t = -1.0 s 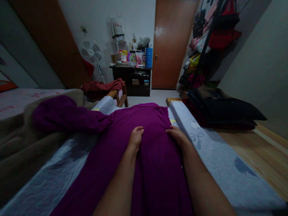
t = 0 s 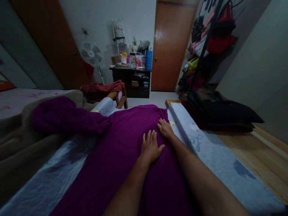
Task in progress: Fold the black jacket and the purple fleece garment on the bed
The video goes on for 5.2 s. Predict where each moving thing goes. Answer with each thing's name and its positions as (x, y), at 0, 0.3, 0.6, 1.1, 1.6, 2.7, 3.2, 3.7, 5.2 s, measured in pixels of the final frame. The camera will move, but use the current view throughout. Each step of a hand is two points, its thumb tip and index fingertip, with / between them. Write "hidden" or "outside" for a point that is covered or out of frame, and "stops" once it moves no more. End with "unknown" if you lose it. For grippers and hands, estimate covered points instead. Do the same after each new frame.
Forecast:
purple fleece garment: (133, 149) (133, 149) (133, 148) (134, 149) (132, 150) (132, 149) (132, 149) hidden (132, 155)
right hand: (157, 125)/(158, 120) (155, 121)/(158, 116) (154, 117)/(159, 113) unknown

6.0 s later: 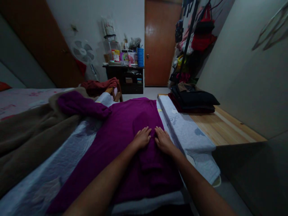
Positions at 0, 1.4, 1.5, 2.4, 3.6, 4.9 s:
purple fleece garment: (130, 133) (126, 137) (126, 138) (127, 137) (126, 139) (123, 137)
left hand: (150, 136)/(151, 129) (154, 160)/(151, 147) (153, 162)/(151, 149) (145, 163)/(146, 154) (141, 158)/(139, 146) (127, 144)/(123, 136)
right hand: (156, 139)/(154, 130) (158, 165)/(157, 152) (159, 159)/(156, 152) (160, 165)/(155, 151) (152, 153)/(151, 152) (137, 135)/(138, 133)

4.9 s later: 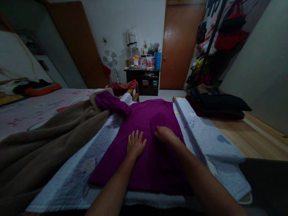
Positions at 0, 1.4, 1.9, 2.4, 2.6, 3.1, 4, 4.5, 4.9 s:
purple fleece garment: (142, 133) (144, 134) (146, 134) (148, 133) (149, 132) (149, 134) (151, 135) stops
right hand: (156, 133)/(156, 131) (155, 129)/(155, 125) (157, 127)/(157, 122) (157, 126)/(157, 121) (158, 124)/(158, 120) (162, 126)/(162, 115) (174, 111)/(175, 111) (157, 124)/(156, 121) (137, 138)/(138, 130)

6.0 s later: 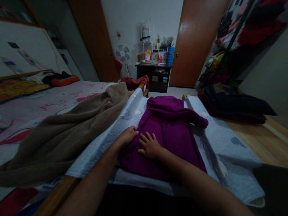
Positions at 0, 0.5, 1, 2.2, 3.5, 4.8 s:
purple fleece garment: (163, 129) (166, 130) (166, 130) (170, 129) (169, 127) (168, 123)
left hand: (139, 133)/(137, 133) (147, 137)/(146, 134) (139, 146)/(142, 141) (150, 142)/(150, 134) (159, 120)/(156, 113) (154, 108)/(152, 105)
right hand: (137, 151)/(137, 140) (140, 183)/(136, 165) (153, 161)/(149, 159) (164, 162)/(160, 159) (209, 102)/(208, 98) (164, 101)/(164, 101)

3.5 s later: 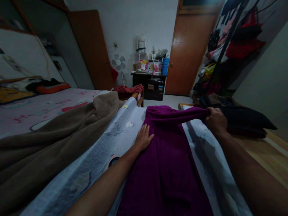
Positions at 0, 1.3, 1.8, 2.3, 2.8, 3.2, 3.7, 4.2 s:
purple fleece garment: (164, 144) (163, 138) (162, 136) (161, 137) (160, 137) stops
left hand: (152, 135)/(149, 127) (148, 119)/(145, 117) (148, 119)/(147, 115) unknown
right hand: (207, 116)/(205, 110) (159, 112)/(159, 112) (156, 111)/(157, 111) (159, 113)/(159, 112) (157, 112)/(155, 108) (154, 115)/(154, 112) (158, 114)/(158, 112) (158, 114)/(157, 112)

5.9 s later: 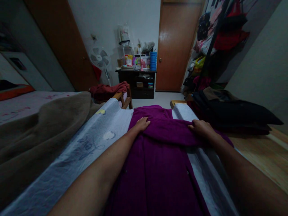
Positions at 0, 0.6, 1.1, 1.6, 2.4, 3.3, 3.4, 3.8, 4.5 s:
purple fleece garment: (153, 151) (153, 152) (153, 152) (155, 156) (156, 162) (155, 161) (154, 160) (155, 158) (154, 157)
left hand: (150, 121)/(149, 118) (154, 124)/(151, 118) (158, 122)/(154, 118) (152, 141)/(154, 132) (141, 146)/(140, 142) (142, 147)/(143, 136) (142, 148)/(143, 135) (143, 139)/(144, 130) (141, 140)/(144, 131)
right hand: (189, 126)/(192, 126) (214, 137)/(214, 139) (225, 141)/(225, 144) (231, 145)/(229, 141) (174, 137)/(169, 135) (148, 131)/(146, 131) (150, 129)/(149, 129) (157, 126)/(158, 124) (150, 126)/(147, 127)

